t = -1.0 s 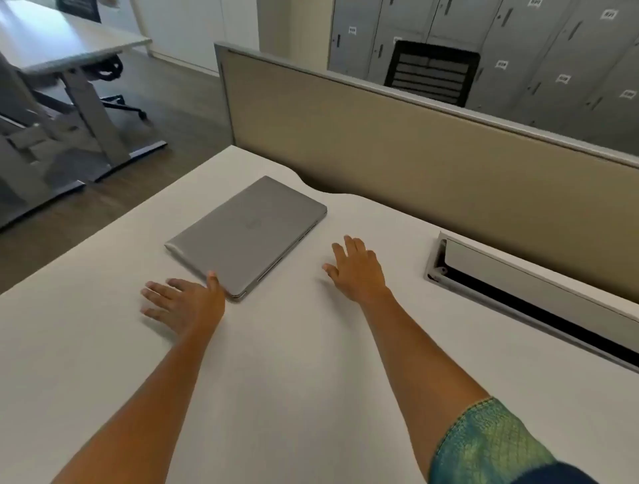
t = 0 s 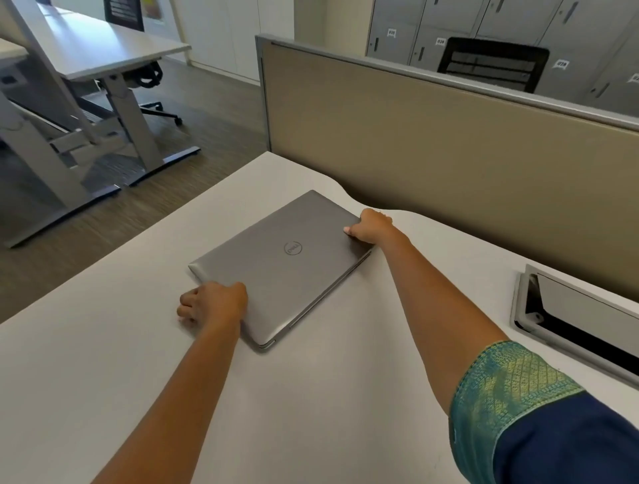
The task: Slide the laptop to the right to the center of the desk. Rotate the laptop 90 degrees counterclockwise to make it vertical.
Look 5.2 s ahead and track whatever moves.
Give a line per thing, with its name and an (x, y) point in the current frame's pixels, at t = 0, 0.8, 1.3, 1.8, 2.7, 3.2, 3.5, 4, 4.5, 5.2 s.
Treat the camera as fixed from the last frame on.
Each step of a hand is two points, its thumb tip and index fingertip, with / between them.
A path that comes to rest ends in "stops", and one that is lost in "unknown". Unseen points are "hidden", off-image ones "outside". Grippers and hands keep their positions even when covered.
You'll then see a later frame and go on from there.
closed gray Dell laptop: (290, 256) (430, 386) outside outside outside outside outside outside outside outside
left hand: (231, 294)/(208, 298) (341, 370)/(306, 366) outside outside outside outside outside outside outside outside
right hand: (346, 228)/(360, 227) (532, 424)/(547, 425) outside outside outside outside outside outside outside outside

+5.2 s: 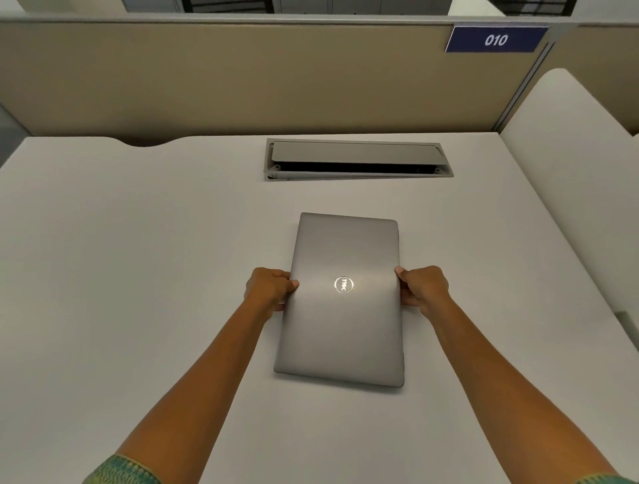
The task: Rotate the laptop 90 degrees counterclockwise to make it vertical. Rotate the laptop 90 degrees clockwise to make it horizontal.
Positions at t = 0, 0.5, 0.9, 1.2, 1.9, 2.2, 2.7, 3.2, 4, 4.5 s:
closed gray Dell laptop: (343, 292) (348, 294) (349, 293) (349, 293) (342, 296) (338, 296) (349, 294) (352, 305) (356, 314) (359, 317)
left hand: (299, 283)/(289, 279) (302, 289)/(293, 287) (310, 238)/(300, 226) (339, 221)/(336, 208) (341, 231)/(328, 229) (311, 233)/(295, 238) (281, 264)/(271, 271) (280, 296)/(268, 302) (282, 309)/(266, 320) (282, 311)/(268, 323)
right hand: (394, 270)/(400, 281) (393, 266)/(401, 279) (414, 330)/(406, 330) (367, 391)/(362, 391) (371, 378)/(362, 386) (399, 356)/(390, 363) (434, 296)/(434, 304) (428, 288)/(433, 296) (429, 295)/(432, 300) (434, 297)/(439, 299)

